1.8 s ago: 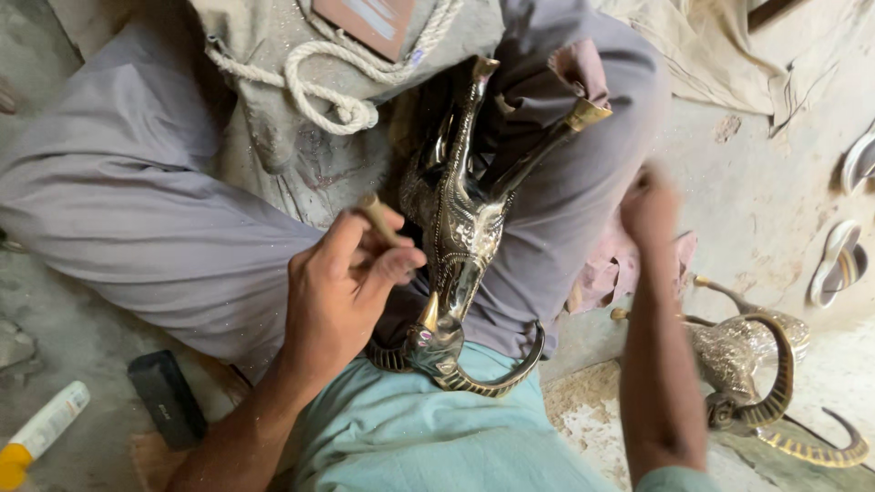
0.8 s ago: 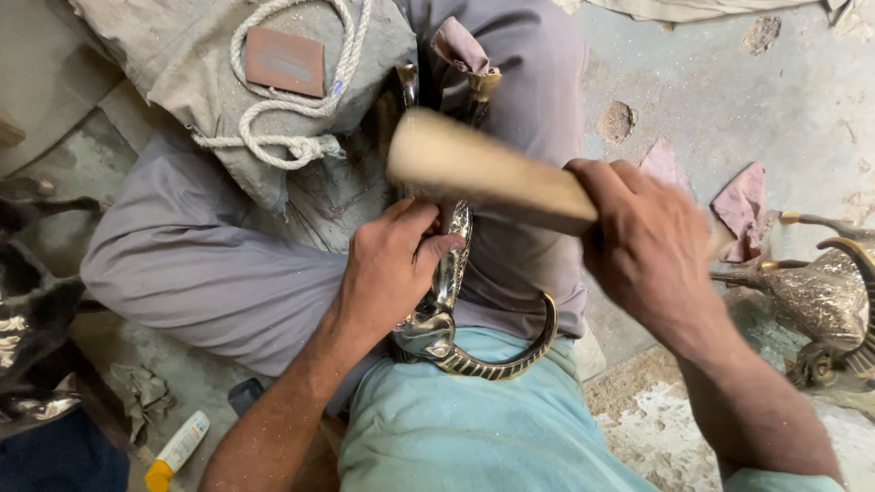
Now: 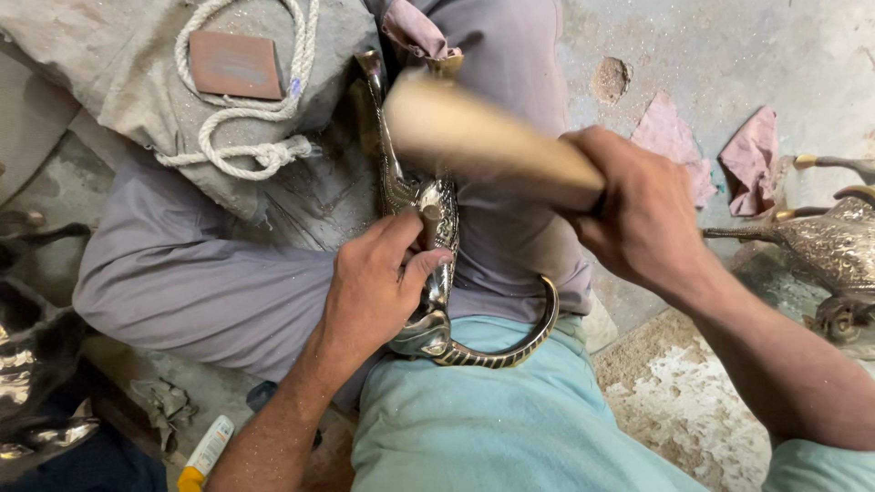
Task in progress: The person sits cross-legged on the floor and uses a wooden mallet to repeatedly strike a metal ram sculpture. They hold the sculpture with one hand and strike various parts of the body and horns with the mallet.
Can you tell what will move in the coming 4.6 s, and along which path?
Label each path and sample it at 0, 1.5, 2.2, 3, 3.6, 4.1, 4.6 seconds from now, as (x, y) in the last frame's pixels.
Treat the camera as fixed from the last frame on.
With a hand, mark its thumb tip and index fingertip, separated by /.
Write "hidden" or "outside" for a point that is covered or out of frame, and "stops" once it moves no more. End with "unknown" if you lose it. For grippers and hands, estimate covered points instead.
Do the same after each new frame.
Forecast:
wooden mallet: (526, 161) (563, 174) (518, 143) (524, 145) (544, 150) (585, 180) (552, 147)
metal chisel: (429, 232) (390, 226) (409, 234) (413, 240) stops
left hand: (451, 252)/(425, 231) (415, 233)/(393, 220) (434, 237)/(407, 220) (440, 244)/(413, 231) (444, 245)/(413, 241) (442, 245)/(411, 236) (443, 250)/(412, 243)
right hand: (556, 195)/(573, 165) (542, 245)/(576, 212) (550, 216)/(569, 145) (600, 170)/(584, 135) (596, 181)/(597, 142) (605, 174)/(598, 144) (612, 174)/(610, 137)

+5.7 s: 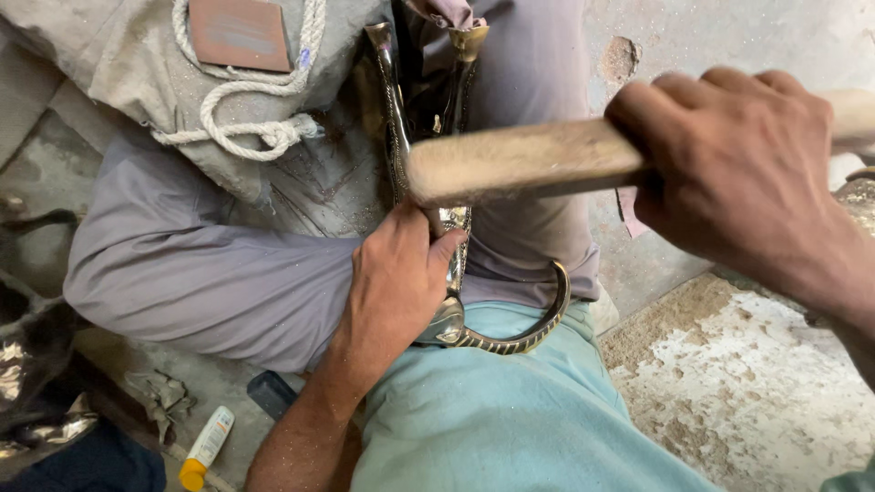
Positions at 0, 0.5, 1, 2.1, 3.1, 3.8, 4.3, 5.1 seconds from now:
wooden mallet: (602, 152) (591, 109) (605, 164) (651, 125) (653, 167) (785, 161) (780, 168) (789, 164)
metal chisel: (435, 224) (446, 223) (446, 230) (444, 211) (480, 214) (477, 220) stops
left hand: (463, 235)/(433, 216) (469, 239)/(440, 212) (469, 241)/(440, 228) (462, 234)/(447, 175) (460, 221)/(491, 189) (473, 236)/(489, 195) (466, 239)/(481, 200) (471, 245)/(478, 204)
right hand: (632, 160)/(631, 131) (636, 160)/(630, 133) (622, 173)/(620, 139) (604, 209)/(651, 171) (633, 183)/(662, 171) (645, 196)/(673, 192) (657, 201)/(664, 199) (660, 192)/(665, 193)

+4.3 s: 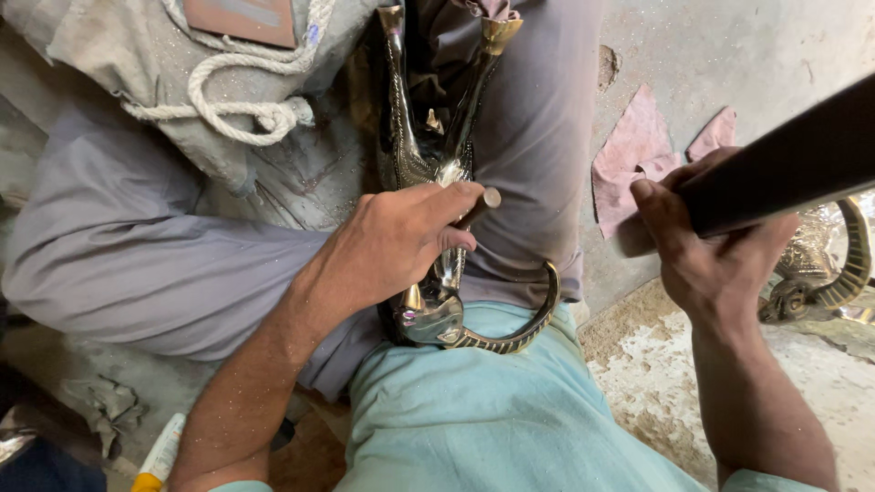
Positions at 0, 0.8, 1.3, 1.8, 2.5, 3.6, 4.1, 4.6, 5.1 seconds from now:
wooden mallet: (759, 175) (761, 172) (720, 139) (686, 148) (638, 76) (652, 44) (533, 69) (647, 28) (627, 147)
metal chisel: (473, 213) (471, 217) (473, 212) (473, 217) (408, 217) (436, 214) (421, 201) (435, 221) (451, 232)
left hand: (459, 236)/(477, 197) (465, 242)/(475, 201) (479, 250)/(476, 198) (482, 251)/(474, 199) (435, 237)/(410, 191) (454, 238)/(430, 197) (444, 221)/(417, 199) (452, 241)/(436, 201) (463, 248)/(451, 212)
right hand: (647, 202)/(653, 201) (645, 194)/(650, 196) (627, 198)/(641, 197) (622, 199)/(635, 193) (621, 181)/(662, 105) (649, 124)/(649, 67) (631, 100)/(580, 57) (648, 119)/(647, 61) (664, 156)/(645, 118)

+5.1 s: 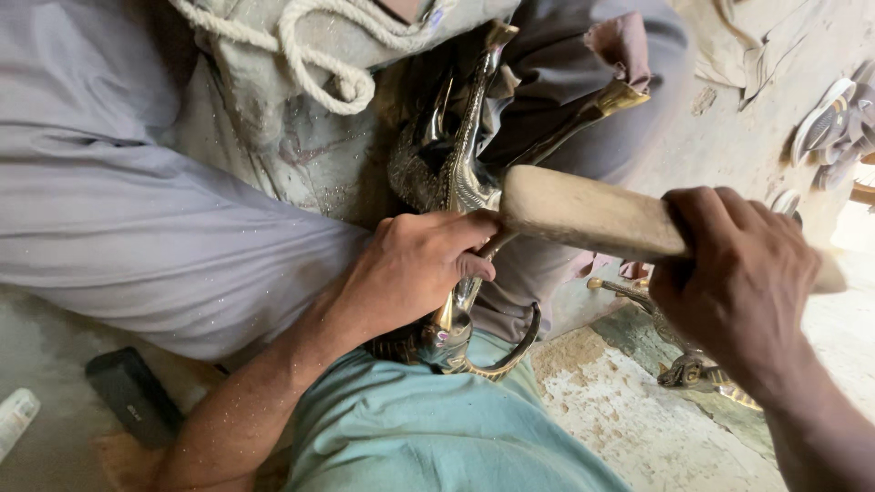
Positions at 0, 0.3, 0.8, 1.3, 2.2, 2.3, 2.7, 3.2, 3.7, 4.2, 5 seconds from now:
wooden mallet: (649, 225) (646, 207) (643, 191) (631, 244) (628, 243) (640, 209) (624, 237) (632, 223) (596, 243) (584, 251) (610, 220)
metal chisel: (492, 246) (479, 248) (468, 240) (472, 251) (524, 231) (528, 227) (526, 228) (528, 225) (504, 225) (503, 231) (507, 240)
left hand: (501, 265)/(497, 227) (495, 271)/(481, 239) (487, 270)/(470, 242) (485, 270)/(480, 243) (529, 241)/(543, 201) (530, 246)/(541, 211) (527, 243)/(540, 208) (523, 251)/(528, 212) (509, 246)/(494, 222) (505, 260)/(492, 227) (504, 271)/(493, 242)
right hand: (676, 243)/(675, 209) (675, 212)/(673, 180) (665, 197)/(657, 173) (662, 263)/(664, 224) (636, 248)/(653, 222) (634, 247)/(647, 216) (635, 254)/(654, 221) (608, 263)/(623, 240) (611, 253)/(627, 240) (595, 269)/(603, 245) (593, 269)/(597, 241)

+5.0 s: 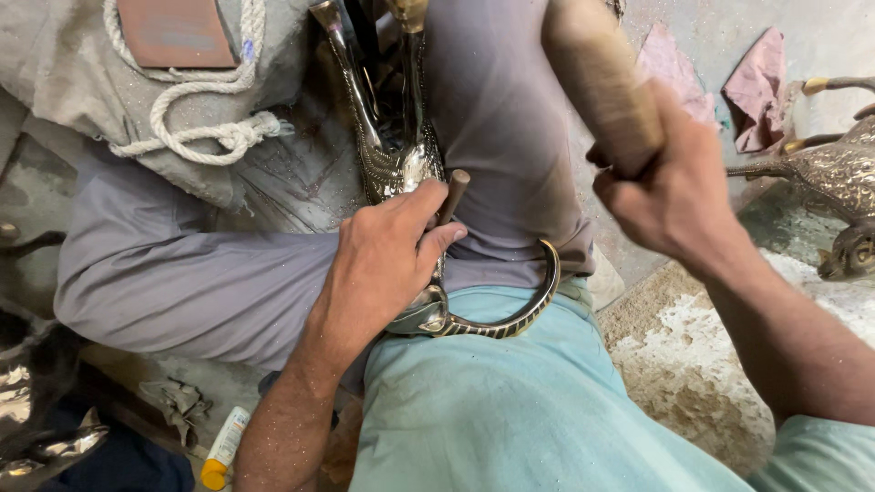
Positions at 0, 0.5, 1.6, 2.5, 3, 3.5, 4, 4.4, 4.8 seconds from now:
wooden mallet: (611, 98) (612, 122) outside outside outside outside (567, 60) (544, 24) (384, 11)
metal chisel: (451, 200) (387, 196) (320, 242) (388, 159) (336, 140) (354, 120) (376, 131) (378, 132) (338, 142)
left hand: (463, 232)/(436, 209) (418, 214)/(394, 189) (342, 248)/(326, 249) (412, 199)/(388, 151) (372, 170)/(337, 151) (385, 155)/(355, 143) (391, 172)/(374, 132) (392, 175)/(373, 146) (370, 167)/(352, 157)
right hand: (620, 169)/(606, 134) (633, 160)/(640, 116) (501, 133)/(507, 67) (655, 95)/(715, 24) (584, 76)/outside (571, 64)/outside (647, 109)/outside (639, 115)/(647, 42) (442, 23)/outside

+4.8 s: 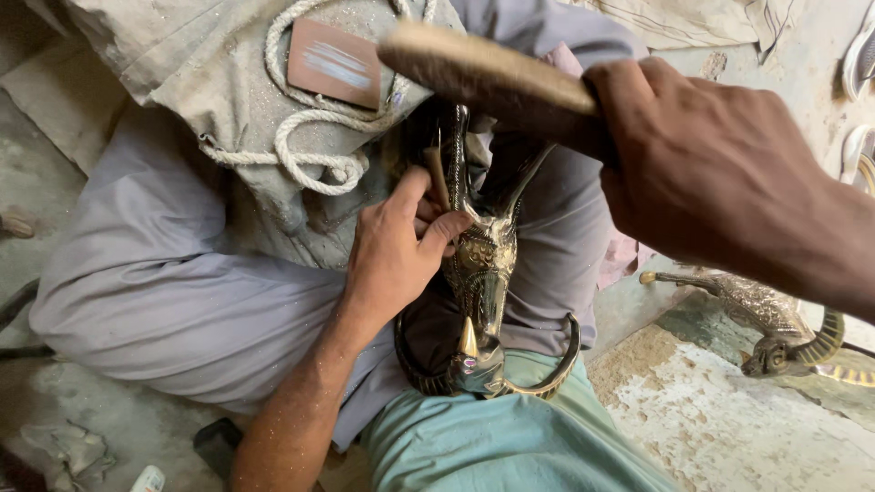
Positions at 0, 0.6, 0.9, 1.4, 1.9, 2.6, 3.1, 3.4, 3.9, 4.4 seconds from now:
wooden mallet: (554, 107) (589, 111) (610, 156) (636, 255) (616, 150) (581, 142) (607, 160) (618, 171) (620, 278) (685, 270)
metal chisel: (440, 184) (445, 185) (466, 188) (514, 237) (471, 199) (440, 190) (459, 198) (479, 205) (522, 252) (465, 217)
left hand: (473, 213)/(441, 200) (477, 216)/(446, 194) (487, 223)/(457, 198) (486, 242)/(519, 224) (485, 236)/(459, 208) (473, 223)/(438, 208) (486, 234)/(456, 216) (494, 241)/(470, 208) (501, 249)/(520, 243) (483, 246)/(483, 214)
right hand: (614, 132)/(635, 126) (644, 142)/(637, 59) (666, 193)/(666, 140) (643, 300)/(673, 251) (667, 216)/(674, 161) (652, 182)/(632, 101) (674, 200)/(657, 124) (672, 249)/(681, 185) (618, 286)/(654, 259) (624, 275)/(653, 256)

